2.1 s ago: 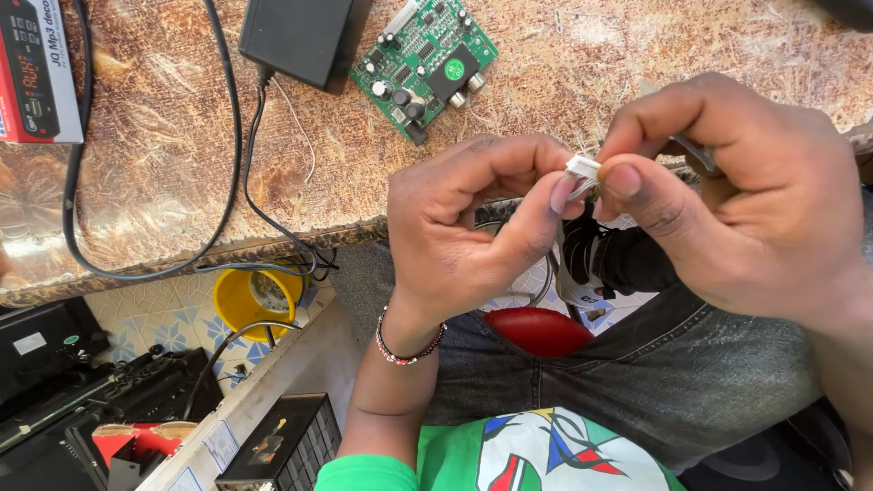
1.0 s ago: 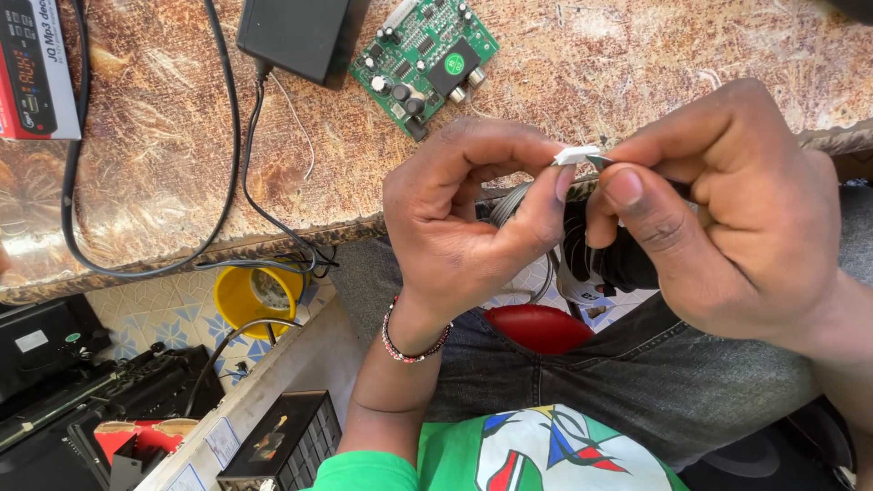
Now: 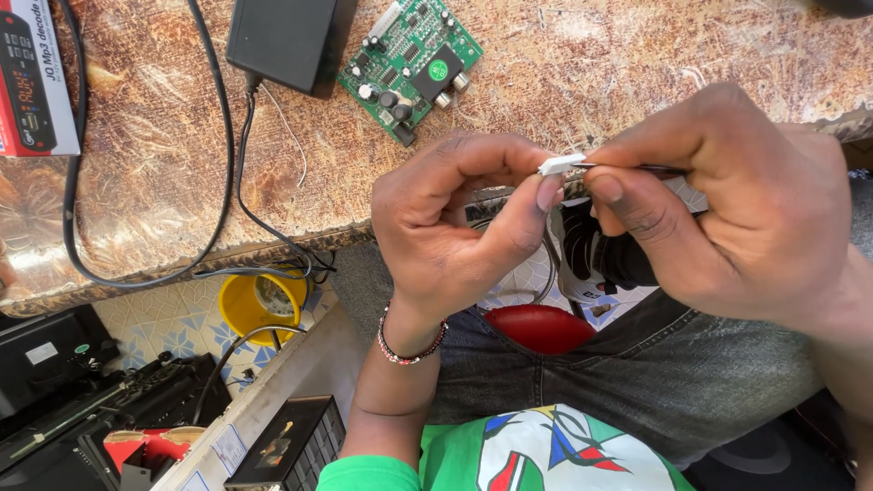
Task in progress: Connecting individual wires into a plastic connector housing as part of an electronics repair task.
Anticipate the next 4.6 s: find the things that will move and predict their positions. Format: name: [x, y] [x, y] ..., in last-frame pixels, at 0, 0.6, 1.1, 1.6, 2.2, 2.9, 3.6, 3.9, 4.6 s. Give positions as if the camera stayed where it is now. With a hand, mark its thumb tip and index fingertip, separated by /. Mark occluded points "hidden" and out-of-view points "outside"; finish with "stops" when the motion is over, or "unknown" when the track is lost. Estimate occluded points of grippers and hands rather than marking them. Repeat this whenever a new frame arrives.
grey ribbon cable with white connector: [561, 166] [567, 175] [562, 170] [566, 163] [567, 174] [566, 170] [571, 174] [575, 183] [579, 193]
thin metal blade tool: [648, 169] [651, 173] [665, 177] [649, 177] [653, 172] [644, 199] [656, 189] [660, 170] [669, 178]
left hand: [551, 178]/[536, 163] [559, 183]/[544, 173] [556, 184]/[543, 164] [554, 181]/[542, 157] [559, 187]/[550, 168] [559, 190]/[546, 171] [563, 190]/[544, 183] [563, 205]/[553, 189] [568, 211]/[556, 198]
right hand: [606, 173]/[608, 157] [614, 191]/[606, 161] [608, 193]/[612, 186] [609, 180]/[625, 148] [599, 189]/[598, 178] [597, 194]/[597, 178] [598, 187]/[605, 176] [605, 193]/[621, 189] [599, 200]/[616, 228]

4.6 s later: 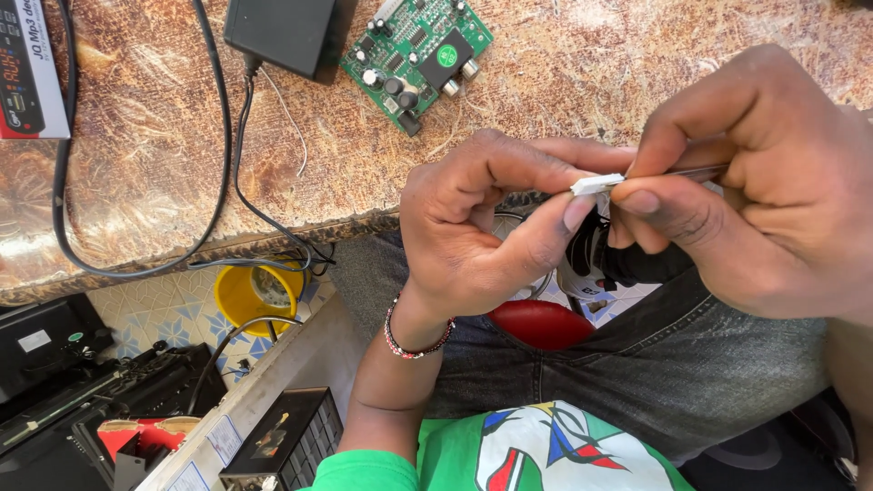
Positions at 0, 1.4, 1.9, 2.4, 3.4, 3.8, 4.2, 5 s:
grey ribbon cable with white connector: [596, 185] [603, 169] [610, 167] [620, 142] [613, 145] [593, 176] [606, 160] [598, 161]
thin metal blade tool: [687, 172] [648, 97] [672, 89] [703, 71] [691, 79] [650, 105] [633, 104] [638, 103]
left hand: [584, 204]/[571, 190] [581, 179]/[582, 168] [604, 194]/[585, 164] [620, 171]/[598, 157] [605, 164]/[586, 155] [580, 199]/[566, 193] [594, 188]/[574, 177] [591, 182]/[577, 178]
right hand: [614, 194]/[628, 223] [638, 152]/[639, 149] [642, 159]/[655, 146] [643, 154]/[664, 127] [645, 157]/[661, 131] [627, 179]/[631, 166] [648, 146]/[632, 152] [638, 149]/[630, 151]

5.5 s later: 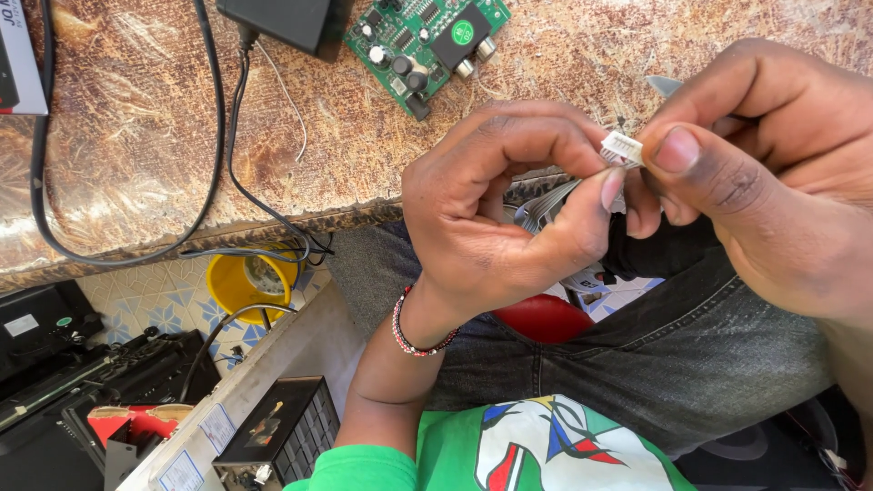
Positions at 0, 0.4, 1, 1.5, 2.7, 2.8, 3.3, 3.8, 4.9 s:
grey ribbon cable with white connector: [621, 151] [618, 154] [628, 138] [641, 148] [620, 139] [625, 138] [634, 146] [624, 146] [601, 142]
thin metal blade tool: [667, 87] [671, 90] [696, 75] [709, 73] [759, 79] [753, 83] [764, 90] [775, 50] [641, 152]
left hand: [616, 175]/[593, 172] [609, 176]/[584, 176] [624, 164]/[604, 152] [616, 194]/[591, 155] [609, 167]/[593, 143] [615, 171]/[598, 145] [623, 183]/[606, 154] [607, 168]/[620, 108] [579, 169]/[560, 128]
right hand: [665, 138]/[657, 143] [656, 146]/[656, 149] [663, 140]/[669, 127] [688, 147]/[682, 125] [656, 137]/[664, 93] [656, 128]/[659, 89] [646, 146]/[647, 112] [646, 141]/[633, 113] [659, 160]/[659, 145]

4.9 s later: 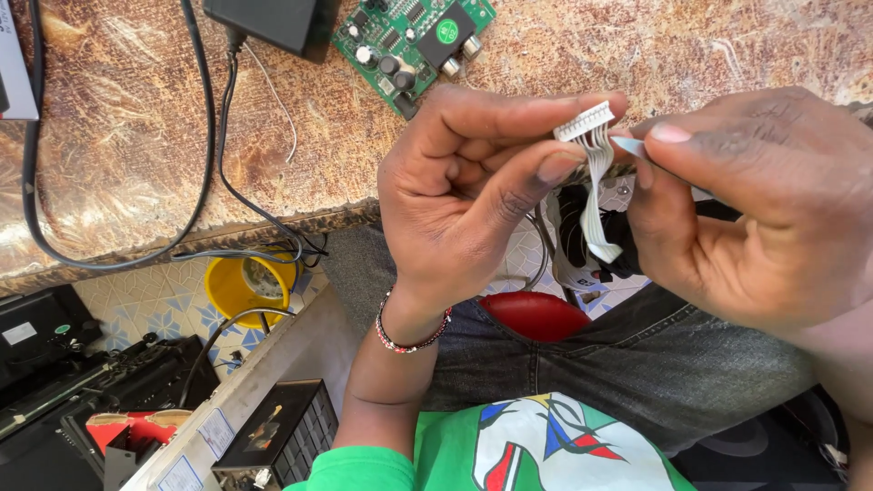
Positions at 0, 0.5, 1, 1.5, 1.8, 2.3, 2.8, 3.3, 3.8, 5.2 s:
grey ribbon cable with white connector: [591, 136] [601, 136] [604, 138] [610, 137] [623, 130] [614, 124] [623, 126] [625, 122] [610, 147] [619, 140]
thin metal blade tool: [633, 147] [622, 144] [639, 135] [712, 51] [744, 72] [666, 138] [669, 141] [670, 135] [701, 130] hidden
left hand: [569, 163]/[551, 123] [583, 166]/[558, 129] [579, 166]/[559, 114] [589, 156]/[594, 106] [602, 153]/[609, 111] [596, 153]/[581, 122] [603, 142]/[593, 126] [602, 138]/[598, 127] [598, 166]/[582, 148] [606, 164]/[602, 129]
right hand: [650, 156]/[651, 141] [642, 154]/[641, 127] [643, 165]/[626, 142] [645, 143]/[644, 97] [647, 129]/[645, 109] [674, 153]/[685, 118] [648, 145]/[644, 131] [648, 135]/[663, 119] [662, 150]/[634, 131] [721, 123]/[650, 109]

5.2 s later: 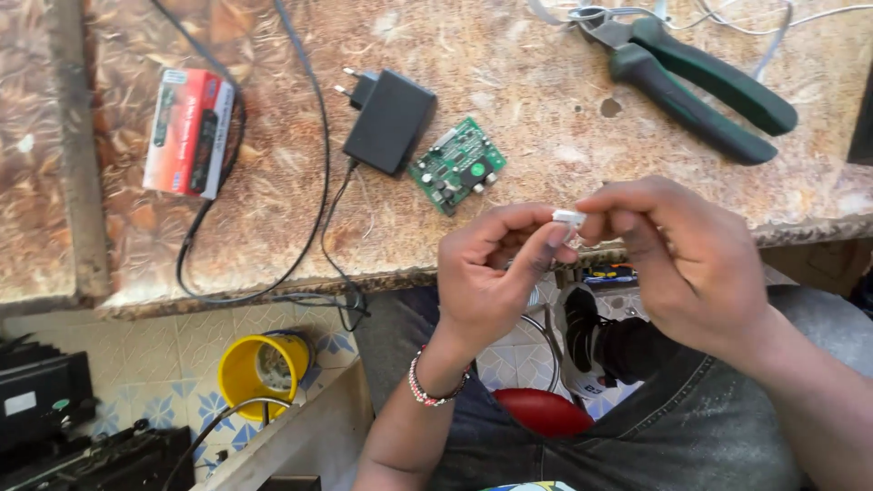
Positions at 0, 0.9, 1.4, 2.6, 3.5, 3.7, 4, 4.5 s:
grey ribbon cable with white connector: [569, 222] [569, 233] [576, 217] [561, 230] stops
thin metal blade tool: hidden [614, 214] hidden [603, 211] [595, 212] [592, 212] [591, 212] [610, 219]
left hand: [560, 234]/[560, 217] [561, 241]/[559, 233] [569, 236]/[564, 224] [557, 248]/[544, 244] [550, 249]/[532, 248] stops
right hand: [620, 214]/[586, 208] [594, 225]/[577, 235] [597, 219]/[593, 219] [584, 223]/[574, 231] [584, 226]/[575, 233] [582, 228]/[577, 232] stops

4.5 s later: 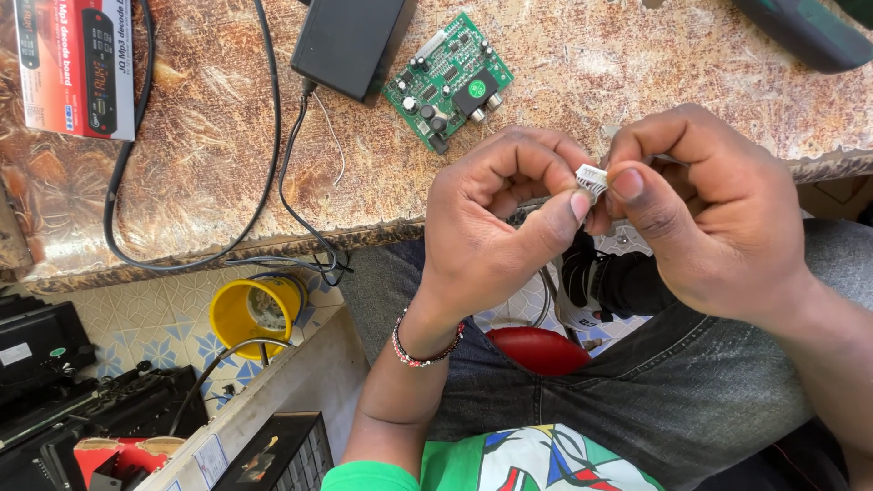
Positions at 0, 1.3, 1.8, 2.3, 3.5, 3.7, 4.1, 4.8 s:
grey ribbon cable with white connector: [591, 181] [601, 177] [597, 178] [595, 180] [595, 184] [596, 183] [604, 178] [616, 201]
thin metal blade tool: [662, 160] [649, 147] [649, 146] [637, 147] [639, 145] [641, 143] [649, 138] [673, 160]
left hand: [586, 198]/[566, 202] [592, 200]/[582, 190] [590, 197]/[574, 195] [587, 200]/[570, 196] [587, 200]/[573, 195] [588, 199]/[574, 196] [600, 200]/[583, 189] [607, 193]/[610, 176]
right hand: [620, 181]/[618, 176] [632, 177]/[622, 172] [622, 185]/[623, 175] [621, 182]/[616, 174] [623, 189]/[622, 173] [623, 188]/[622, 178] [625, 182]/[632, 175] [630, 187]/[632, 191]

